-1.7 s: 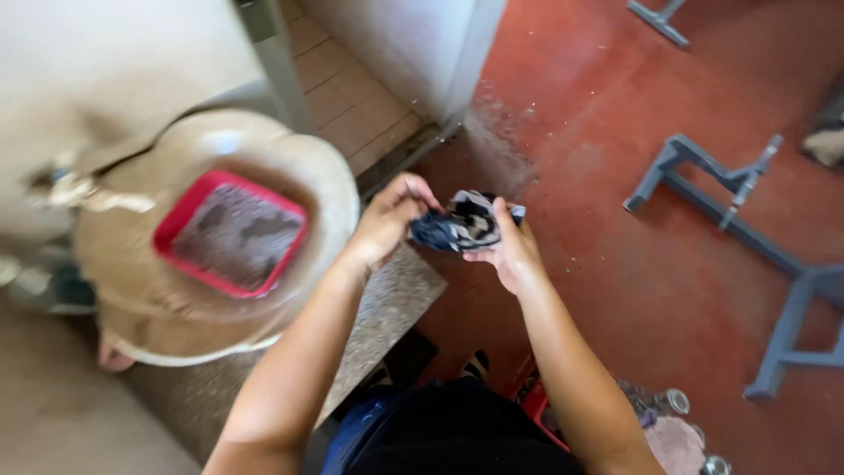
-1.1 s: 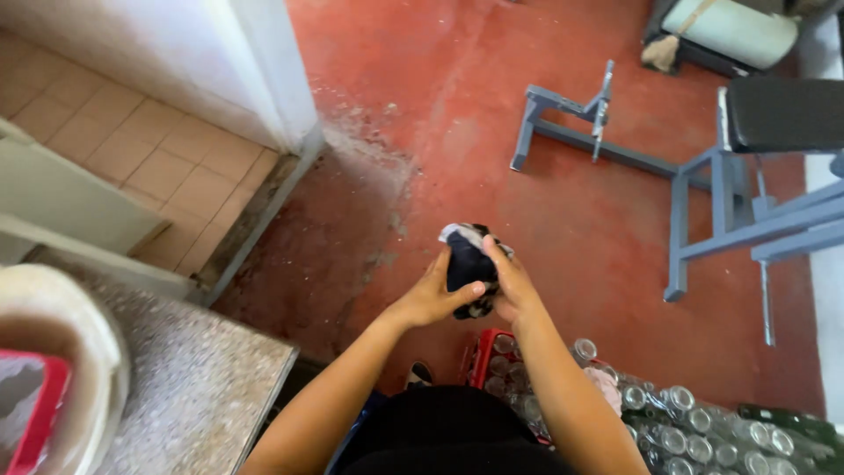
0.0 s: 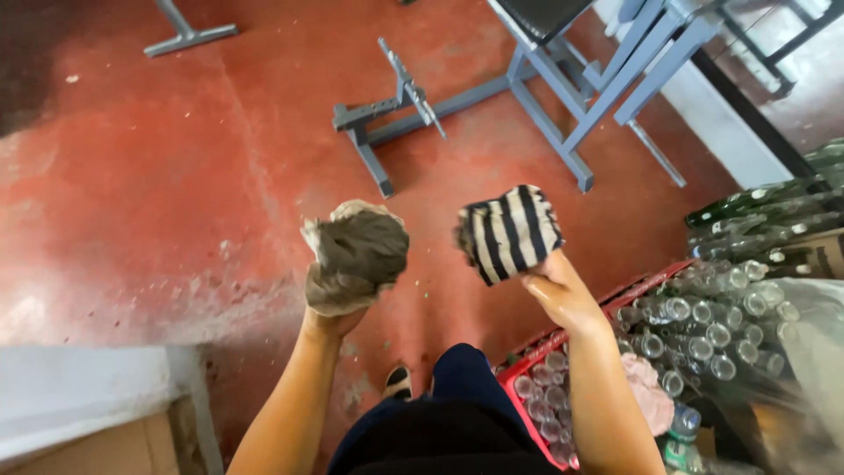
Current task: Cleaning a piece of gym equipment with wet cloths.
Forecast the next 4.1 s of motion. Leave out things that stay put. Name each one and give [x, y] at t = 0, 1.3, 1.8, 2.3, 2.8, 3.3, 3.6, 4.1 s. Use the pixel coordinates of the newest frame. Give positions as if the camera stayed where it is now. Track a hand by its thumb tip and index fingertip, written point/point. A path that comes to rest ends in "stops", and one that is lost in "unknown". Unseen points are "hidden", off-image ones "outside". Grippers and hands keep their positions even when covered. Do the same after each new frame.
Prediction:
black and beige striped cloth: [509, 235] outside outside outside outside outside outside outside
dark navy and grey cloth: [353, 257] outside outside outside outside outside outside outside
left hand: [361, 251]/[369, 242] outside outside outside outside outside outside outside
right hand: [510, 279]/[504, 251] outside outside outside outside outside outside outside

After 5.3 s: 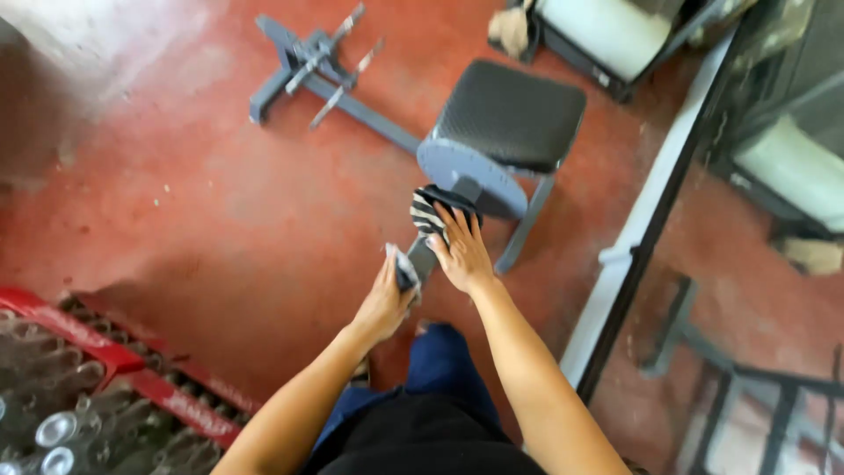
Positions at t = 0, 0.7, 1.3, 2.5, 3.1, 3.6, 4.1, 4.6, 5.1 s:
black and beige striped cloth: [440, 211] [498, 203] [477, 207] [415, 167] [511, 195] [455, 178] [501, 194] [430, 163] [486, 198]
dark navy and grey cloth: [404, 269] [454, 158] [464, 173] [462, 208] [463, 207] [437, 235] [425, 242] [403, 242] [423, 190]
grey metal swing arm with bar on gym machine: [403, 301] [403, 301] [403, 301] [403, 301] [403, 301] [397, 287] [400, 224] [493, 215] [493, 215]
left hand: [417, 293]/[392, 251] [484, 172]/[462, 132] [459, 175]/[450, 150] [474, 216]/[442, 200] [473, 221]/[441, 202] [441, 223]/[419, 241] [415, 224]/[406, 219] [396, 230]/[395, 247] [409, 181]/[406, 189]
right hand: [434, 236]/[435, 212] [526, 185]/[509, 177] [491, 203]/[476, 202] [418, 179]/[401, 174] [520, 208]/[505, 199] [469, 185]/[451, 170] [502, 197]/[501, 171] [438, 163]/[445, 157] [488, 213]/[492, 185]

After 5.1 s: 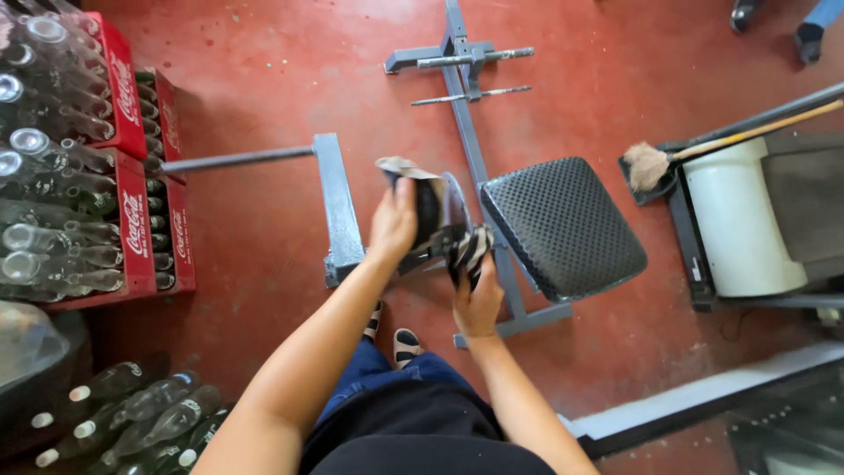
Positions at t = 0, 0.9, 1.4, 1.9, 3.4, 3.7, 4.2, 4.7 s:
black and beige striped cloth: [470, 253] [504, 184] [443, 187] [425, 203] [326, 264] [317, 255] [307, 231] [263, 99]
dark navy and grey cloth: [419, 201] [475, 202] [436, 255] [270, 273] [314, 299] [311, 276] [215, 144] [101, 181]
grey metal swing arm with bar on gym machine: [335, 191] [335, 191] [335, 191] [335, 191] [274, 234] [265, 206] [5, 76] outside
left hand: [409, 181]/[410, 190] [486, 230]/[459, 190] [442, 277]/[428, 246] [270, 253]/[266, 254] [298, 286]/[313, 298] [294, 259]/[313, 269] [194, 127]/[218, 129] [29, 149]/[101, 124]
right hand: [461, 267]/[483, 246] [514, 173]/[495, 177] [445, 196]/[446, 185] [427, 208]/[433, 199] [319, 280]/[315, 270] [312, 275]/[309, 264] [295, 249]/[333, 215] [232, 129]/[283, 92]

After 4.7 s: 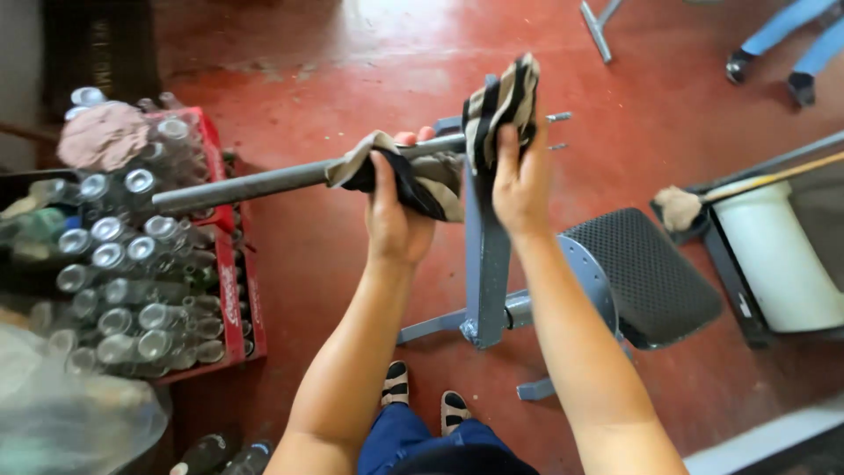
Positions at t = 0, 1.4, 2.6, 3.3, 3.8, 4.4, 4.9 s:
black and beige striped cloth: [501, 116] [592, 302] [511, 332] [650, 287] [542, 260] [475, 358] [574, 332]
dark navy and grey cloth: [400, 175] [387, 292] [479, 303] [487, 319] [447, 337] [228, 424] [286, 404]
grey metal swing arm with bar on gym machine: [487, 205] [602, 313] [577, 308] [596, 350] [576, 367] [625, 403] [637, 396]
left hand: [367, 155]/[405, 138] [400, 320]/[384, 282] [516, 289]/[510, 276] [516, 303]/[516, 295] [510, 286]/[512, 292] [331, 391]/[318, 355] [344, 364]/[340, 355]
right hand: [483, 135]/[507, 112] [582, 291]/[599, 257] [492, 320]/[541, 302] [654, 259]/[637, 239] [535, 274]/[549, 244] [385, 360]/[385, 358] [455, 318]/[466, 325]

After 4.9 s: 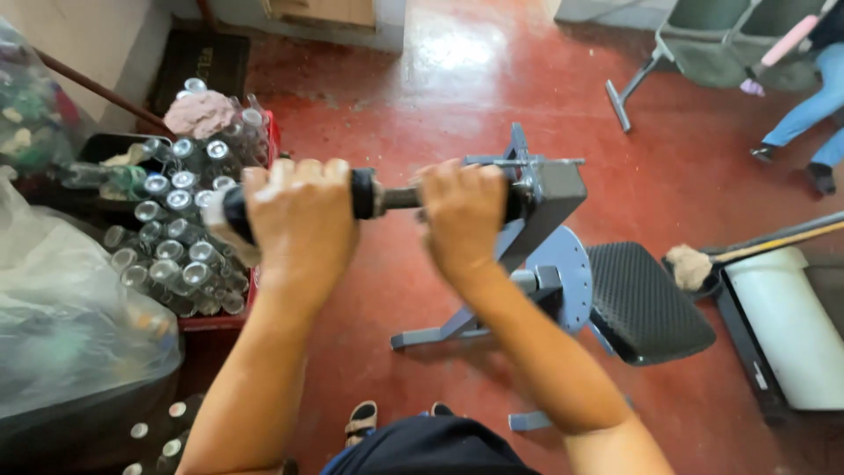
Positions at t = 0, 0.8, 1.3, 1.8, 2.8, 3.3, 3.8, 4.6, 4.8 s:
black and beige striped cloth: [501, 201] [560, 230] [528, 196] [522, 202] [511, 198] [487, 242] [513, 189] [520, 207] [506, 236]
dark navy and grey cloth: [293, 202] [402, 221] [414, 262] [443, 259] [449, 274] [449, 246] [463, 218] [486, 203] [442, 166]
grey metal swing arm with bar on gym machine: [530, 224] [512, 242] [502, 231] [482, 228] [476, 221] [475, 210] [473, 201] [506, 193] [508, 203]
left hand: [336, 188]/[335, 181] [438, 210]/[433, 200] [421, 279]/[425, 243] [439, 233]/[435, 224] [446, 272]/[435, 243] [471, 266]/[442, 231] [491, 219]/[452, 179] [520, 234]/[503, 178] [510, 178]/[494, 147]
right hand: [419, 182]/[423, 178] [532, 239]/[597, 147] [500, 232]/[549, 138] [544, 169]/[529, 177] [484, 227]/[499, 200] [480, 244]/[478, 233] [481, 238]/[478, 233] [502, 214]/[502, 214] [501, 238]/[499, 224]

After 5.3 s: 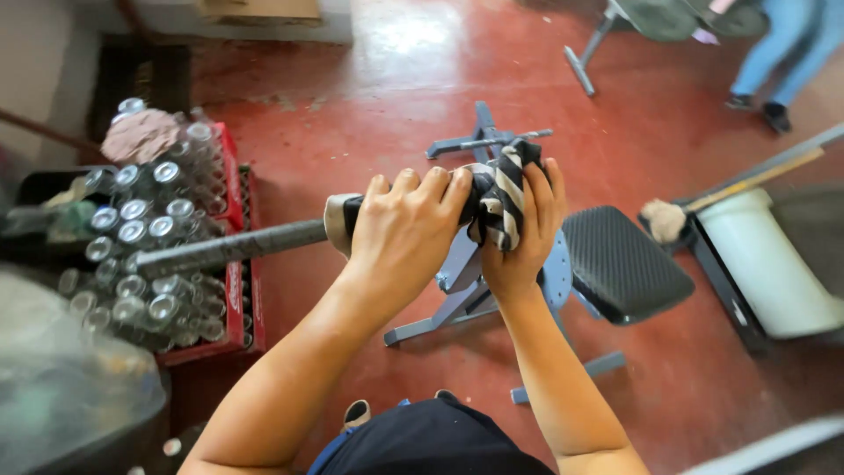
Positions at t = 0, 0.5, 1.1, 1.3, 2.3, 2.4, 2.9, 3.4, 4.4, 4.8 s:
black and beige striped cloth: [502, 194] [525, 209] [515, 234] [497, 259] [474, 275] [492, 251] [476, 274] [519, 217] [499, 237] [482, 176]
dark navy and grey cloth: [382, 215] [380, 218] [388, 213] [385, 214] [381, 214] [383, 213] [379, 213] [374, 214] [380, 213] [351, 219]
grey metal swing arm with bar on gym machine: [472, 231] [478, 212] [484, 210] [493, 217] [487, 219] [486, 215] [489, 218] [474, 207] [478, 211] [432, 240]
left hand: [457, 200]/[460, 173] [435, 195]/[440, 175] [431, 202]/[432, 180] [429, 198]/[431, 177] [415, 190]/[423, 175] [416, 190]/[425, 174] [415, 191]/[423, 177] [411, 193]/[420, 178] [417, 195]/[424, 176] [401, 207]/[404, 180]
right hand: [488, 205]/[511, 175] [479, 210]/[540, 185] [473, 209]/[538, 206] [470, 234]/[517, 229] [447, 247]/[480, 243] [449, 232]/[492, 222] [440, 250]/[498, 239] [475, 204]/[536, 190] [473, 227]/[504, 218] [448, 191]/[447, 161]

